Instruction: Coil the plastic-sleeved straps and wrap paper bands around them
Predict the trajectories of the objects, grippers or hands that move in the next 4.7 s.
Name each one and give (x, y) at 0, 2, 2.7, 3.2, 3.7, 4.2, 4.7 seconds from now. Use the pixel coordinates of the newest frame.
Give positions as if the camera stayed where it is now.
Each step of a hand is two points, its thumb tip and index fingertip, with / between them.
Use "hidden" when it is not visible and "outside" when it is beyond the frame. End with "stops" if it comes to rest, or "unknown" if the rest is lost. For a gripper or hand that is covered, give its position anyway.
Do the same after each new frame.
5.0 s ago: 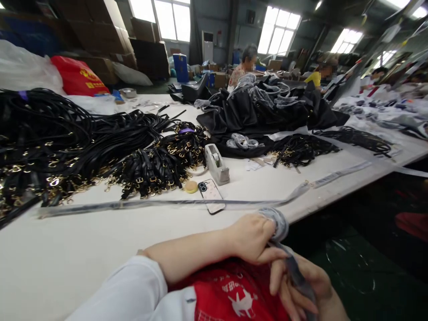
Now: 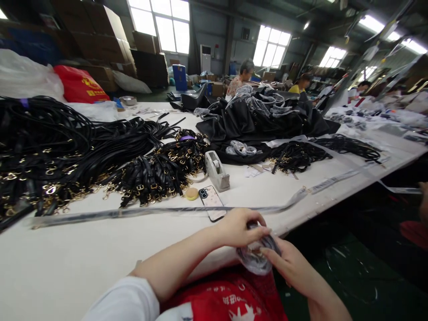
plastic-sleeved strap: (257, 252) hidden (243, 283) (245, 287) stops
white paper strip: hidden (241, 192) (244, 190) (236, 214) stops
right hand: (261, 247)/(254, 243) (250, 200)/(249, 201) (255, 194)/(254, 196) (247, 220)/(244, 217) (242, 225)/(242, 223) stops

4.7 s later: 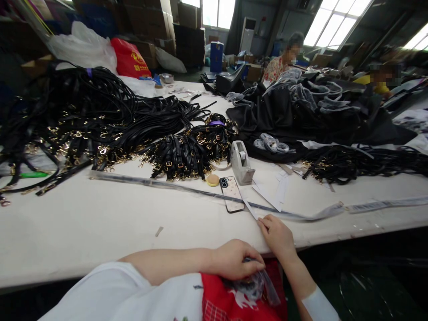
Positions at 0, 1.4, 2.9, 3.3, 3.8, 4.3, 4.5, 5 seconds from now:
plastic-sleeved strap: (251, 285) (251, 283) (231, 234) (231, 233) (230, 236) (231, 245) (231, 249) (234, 261)
white paper band with brown back: hidden (263, 195) (257, 211) stops
left hand: (261, 268)/(266, 270) (261, 271)/(265, 272) (235, 225)/(238, 222) (235, 225)/(238, 222) (234, 226)/(237, 224) (237, 232)/(240, 230) (238, 233)/(241, 232) (240, 244)/(245, 242)
right hand: (260, 221)/(258, 223) (277, 203)/(274, 200) (263, 221)/(263, 220) (265, 220)/(264, 221) (267, 218)/(265, 223) (263, 219)/(264, 220) stops

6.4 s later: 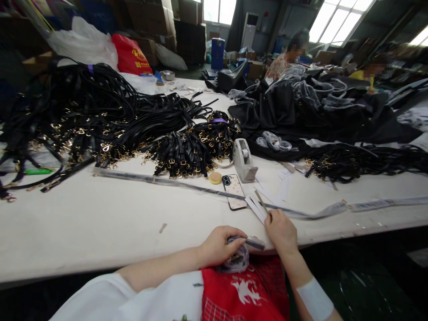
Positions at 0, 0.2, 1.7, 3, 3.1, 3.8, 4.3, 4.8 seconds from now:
plastic-sleeved strap: (237, 257) (234, 256) (242, 269) (252, 239) (252, 239) (235, 220) (233, 213) (239, 211)
white paper band with brown back: (262, 202) (277, 198) (250, 252) (259, 234) (259, 234) (244, 215) (237, 208) (244, 204)
left hand: (243, 242)/(247, 240) (240, 240)/(243, 240) (252, 257)/(249, 255) (259, 244)/(255, 227) (259, 246)/(255, 225) (247, 210)/(248, 209) (241, 205)/(241, 204) (244, 201)/(244, 201)
right hand: (272, 215)/(269, 215) (285, 217)/(282, 209) (253, 243)/(254, 249) (258, 232)/(257, 235) (257, 233)/(255, 232) (257, 227)/(248, 215) (250, 162)/(251, 166) (263, 185)/(260, 189)

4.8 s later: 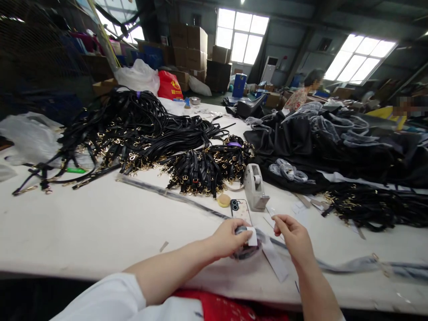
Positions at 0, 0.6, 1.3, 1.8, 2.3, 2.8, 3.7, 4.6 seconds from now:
plastic-sleeved strap: (247, 244) (248, 233) (265, 251) (247, 252) (233, 244) (232, 237) (251, 232) (249, 233)
white paper band with brown back: (252, 236) (251, 229) (268, 250) (248, 228) (236, 225) (234, 221) (255, 225) (250, 222)
left hand: (253, 234)/(253, 233) (257, 234)/(254, 228) (271, 259)/(272, 245) (254, 229)/(249, 233) (242, 227)/(239, 228) (241, 224)/(238, 220) (254, 235)/(257, 224) (254, 230)/(253, 218)
right hand: (275, 218)/(272, 222) (253, 243)/(252, 252) (261, 248)/(258, 254) (285, 243)/(282, 253) (269, 203)/(270, 203) (265, 201)/(265, 207) (261, 236)/(255, 237) (255, 241)/(251, 248)

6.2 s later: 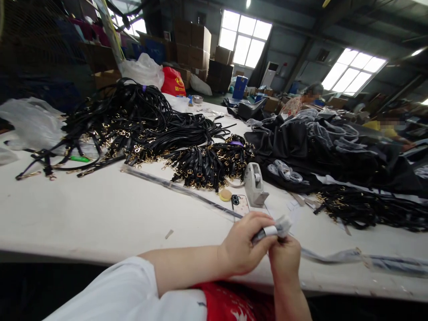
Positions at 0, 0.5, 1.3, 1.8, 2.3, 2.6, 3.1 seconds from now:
plastic-sleeved strap: (272, 231) (245, 244) (248, 233) (255, 232) (258, 255) (256, 276) (257, 256)
white paper band with brown back: (270, 231) (252, 229) (260, 229) (262, 220) (262, 239) (262, 261) (260, 242)
left hand: (273, 239)/(274, 226) (256, 210)/(254, 219) (258, 228)/(256, 220) (253, 213)/(252, 217) (264, 234)/(269, 231) (269, 255)/(274, 257) (267, 235)/(272, 235)

